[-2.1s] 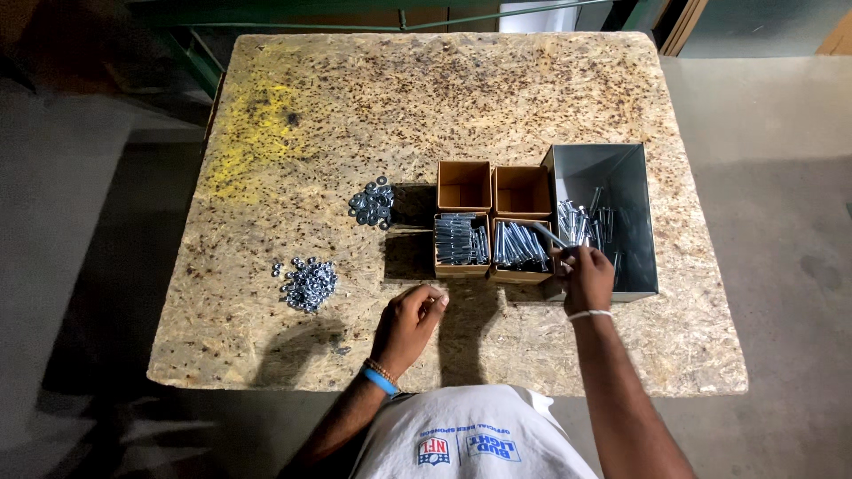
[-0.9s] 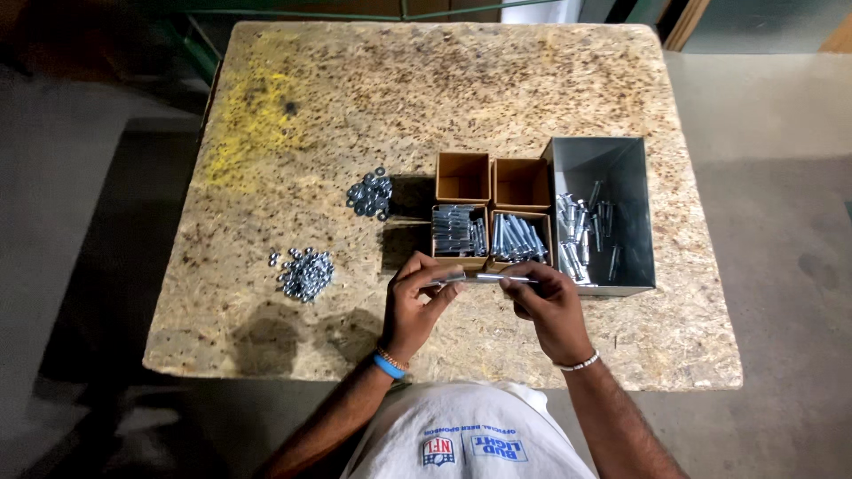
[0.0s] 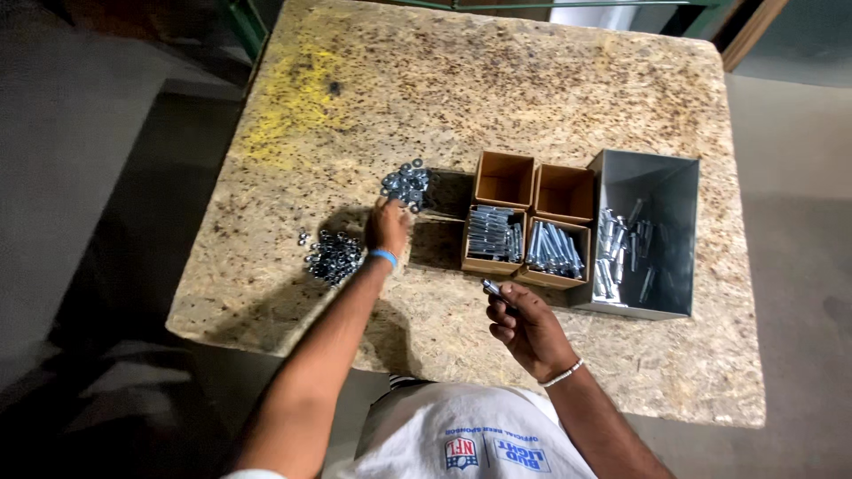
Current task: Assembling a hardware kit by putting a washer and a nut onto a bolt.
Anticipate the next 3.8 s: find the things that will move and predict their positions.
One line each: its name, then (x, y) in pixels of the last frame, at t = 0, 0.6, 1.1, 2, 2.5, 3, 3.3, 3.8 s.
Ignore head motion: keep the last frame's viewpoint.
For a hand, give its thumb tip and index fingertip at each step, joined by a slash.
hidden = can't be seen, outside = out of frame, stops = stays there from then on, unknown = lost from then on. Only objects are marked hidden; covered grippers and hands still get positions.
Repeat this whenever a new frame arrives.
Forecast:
long steel bolt: (499, 295) (503, 292) (480, 289) (460, 291) (460, 294) (468, 291) (470, 292) (486, 298)
steel spacer sleeve: (501, 297) (504, 293) (481, 290) (462, 293) (462, 296) (470, 292) (469, 291) (483, 298)
flat steel washer: hidden hidden hidden (453, 281) (453, 284) (456, 284) (458, 286) (472, 295)
small hex nut: hidden hidden hidden hidden hidden hidden (451, 285) (469, 293)
left hand: (411, 212)/(405, 208) (404, 211)/(401, 214) (396, 220)/(399, 222) (423, 297)/(420, 280) (342, 284)/(336, 284) (410, 284)/(407, 279) (460, 294)/(450, 274) (478, 299)/(468, 288)
right hand: (503, 290)/(500, 293) (510, 288)/(506, 292) (486, 286)/(479, 288) (466, 287)/(462, 290) (467, 288)/(465, 293) (474, 289)/(468, 291) (479, 290)/(474, 292) (492, 299)/(482, 297)

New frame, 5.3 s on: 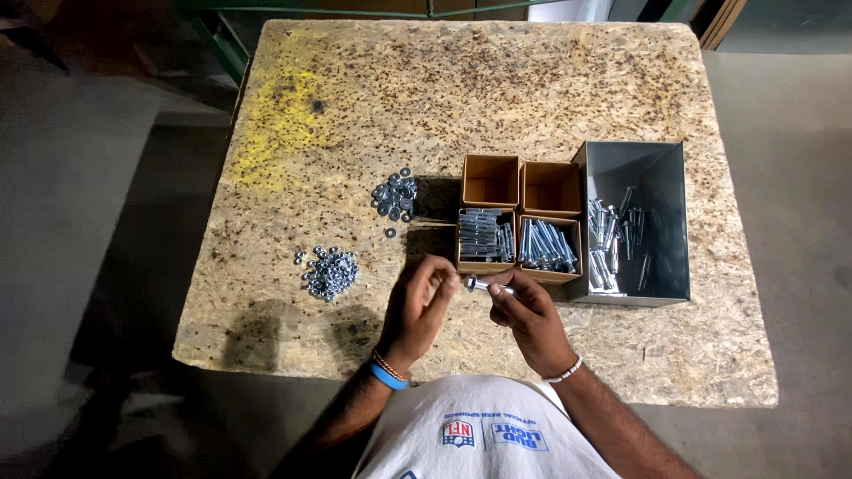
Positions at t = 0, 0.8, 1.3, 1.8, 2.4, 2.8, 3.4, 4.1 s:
long steel bolt: (491, 286) (563, 263) hidden hidden hidden hidden hidden hidden
steel spacer sleeve: (487, 286) (564, 263) hidden hidden hidden hidden hidden hidden
long steel bolt: hidden hidden hidden hidden hidden (573, 234) (563, 295) (571, 291)
left hand: (448, 282)/(459, 280) (451, 284)/(458, 274) (441, 286)/(444, 284) (444, 288)/(448, 292) (443, 287)/(447, 297) (455, 286)/(451, 285) (515, 263)/(514, 248) (509, 260)/(505, 262)
right hand: (492, 287)/(482, 283) (551, 273)/(551, 254) (607, 255)/(620, 246) (532, 263)/(532, 235) (535, 234)/(535, 231) (580, 220)/(579, 221) (564, 286)/(561, 289) (570, 283)/(568, 284)

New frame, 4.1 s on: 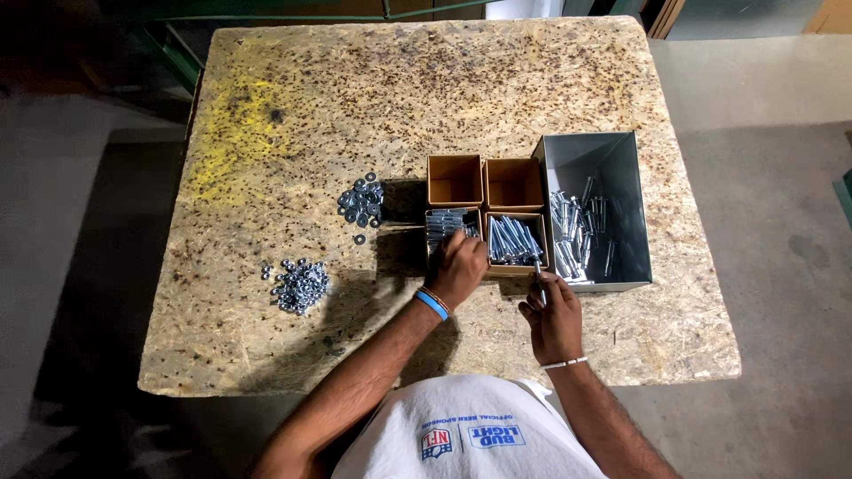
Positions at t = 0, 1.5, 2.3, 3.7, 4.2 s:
long steel bolt: (541, 283) (461, 292) (461, 291) (443, 301) (453, 298)
steel spacer sleeve: hidden (464, 294) (464, 293) (445, 303) (455, 299)
flat steel washer: (359, 238) (361, 239) (446, 286) (439, 297) (448, 296)
small hex nut: hidden hidden hidden (411, 296) (437, 301)
left hand: (480, 257)/(477, 259) (363, 245)/(355, 239) (441, 291)/(448, 281) (406, 301)/(408, 285) (440, 308)/(439, 288)
right hand: (540, 276)/(538, 277) (464, 296)/(456, 289) (455, 290)/(448, 284) (446, 298)/(443, 294) (452, 304)/(451, 296)

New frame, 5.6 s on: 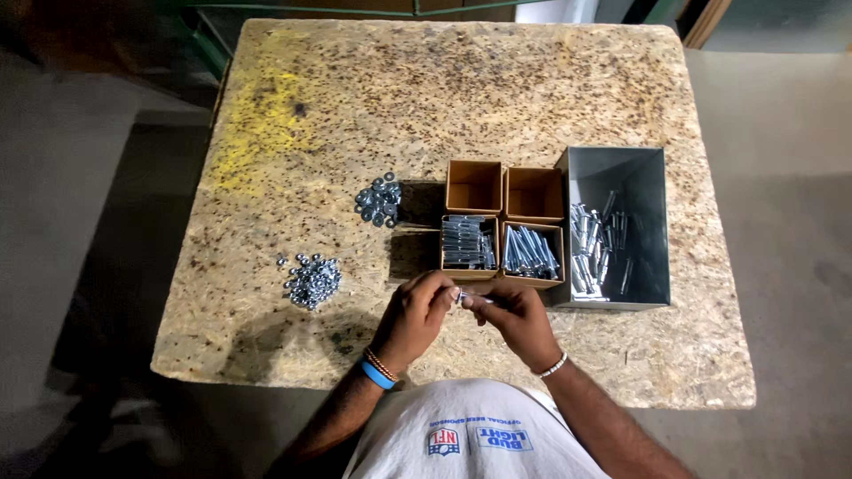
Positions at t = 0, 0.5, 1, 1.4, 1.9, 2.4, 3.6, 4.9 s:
long steel bolt: (477, 301) (595, 239) hidden hidden hidden hidden hidden hidden
steel spacer sleeve: (474, 299) (595, 239) hidden hidden hidden hidden hidden hidden
long steel bolt: hidden hidden hidden hidden hidden hidden (557, 254) (466, 308)
left hand: (454, 289)/(455, 295) (454, 282)/(459, 290) (444, 285)/(444, 290) (455, 284)/(454, 289) (468, 281)/(465, 282) (481, 273)/(476, 273) (452, 248)/(455, 240) (466, 310)/(466, 305)
right hand: (466, 302)/(466, 294) (587, 237)/(595, 230) (583, 237)/(596, 227) (512, 281)/(505, 254) (511, 276)/(506, 259) (509, 276)/(512, 257) (578, 264)/(575, 269) (464, 307)/(455, 309)

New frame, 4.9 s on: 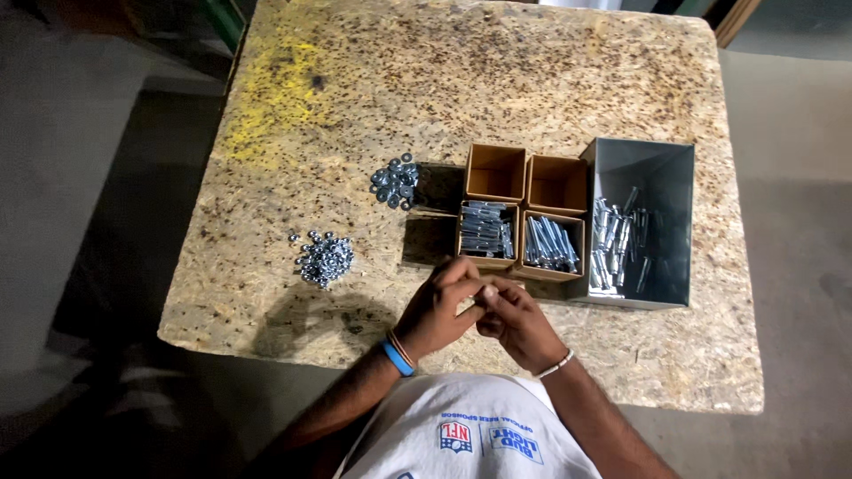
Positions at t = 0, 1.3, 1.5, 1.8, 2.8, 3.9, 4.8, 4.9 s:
long steel bolt: (485, 293) (479, 287) (469, 291) (457, 290) (490, 295) (501, 296) stops
steel spacer sleeve: hidden (480, 289) (471, 294) (459, 292) (492, 296) (499, 296) stops
flat steel washer: hidden (464, 272) (455, 279) (450, 284) (479, 291) (486, 292) stops
small hex nut: hidden hidden hidden hidden (408, 250) (481, 292) stops
left hand: (485, 294)/(485, 289) (462, 281)/(463, 281) (450, 292)/(457, 286) (400, 291)/(394, 282) (399, 251)/(400, 242) (488, 306)/(495, 278) (484, 288)/(479, 304) (489, 289)/(482, 303)
right hand: (483, 291)/(474, 293) (488, 285)/(490, 292) (471, 286)/(472, 292) (462, 286)/(464, 298) (501, 296)/(503, 302) (512, 296)/(508, 298) stops

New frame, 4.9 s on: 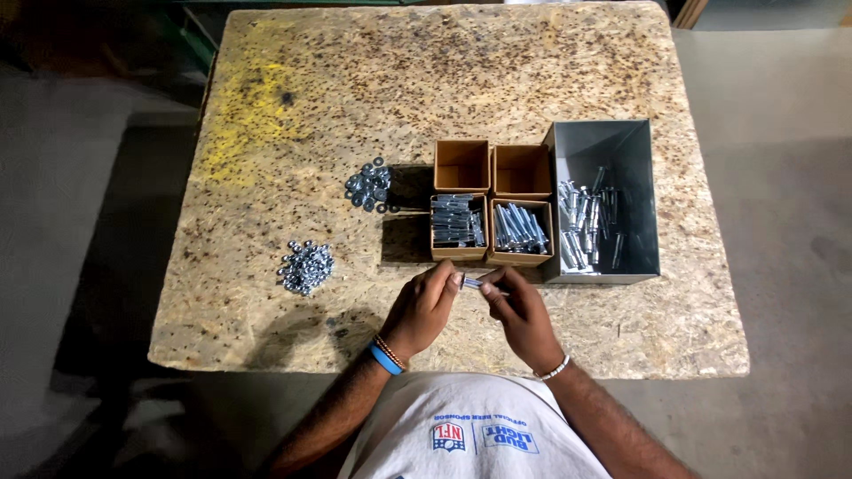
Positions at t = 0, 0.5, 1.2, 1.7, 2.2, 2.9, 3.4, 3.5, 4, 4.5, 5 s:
long steel bolt: (478, 285) (543, 243) hidden hidden hidden hidden hidden hidden hidden hidden hidden
steel spacer sleeve: (474, 283) (543, 243) hidden hidden hidden hidden hidden hidden hidden hidden hidden
long steel bolt: hidden hidden hidden hidden (573, 233) (482, 251) (451, 284) (450, 281) (467, 274) (474, 275) (453, 275)
steel spacer sleeve: hidden hidden hidden hidden hidden (441, 261) (444, 284) (449, 281) (469, 276) (477, 277) (456, 276)
left hand: (459, 276)/(456, 291) (440, 276)/(450, 255) (430, 288)/(433, 281) (445, 265)/(443, 265) (450, 234)/(451, 223) (445, 264)/(445, 253) (452, 283)/(452, 272) (451, 280)/(447, 272) (400, 214)/(398, 210) (396, 203)/(392, 212) (434, 279)/(436, 276)
right hand: (489, 282)/(483, 284) (541, 253)/(532, 259) (551, 228)/(559, 227) (539, 247)/(542, 241) (601, 235)/(597, 231) (507, 239)/(500, 241) (460, 264)/(447, 270) (456, 266)/(441, 276) (473, 274)/(459, 278) (478, 274)/(466, 278) (458, 272)/(444, 279)

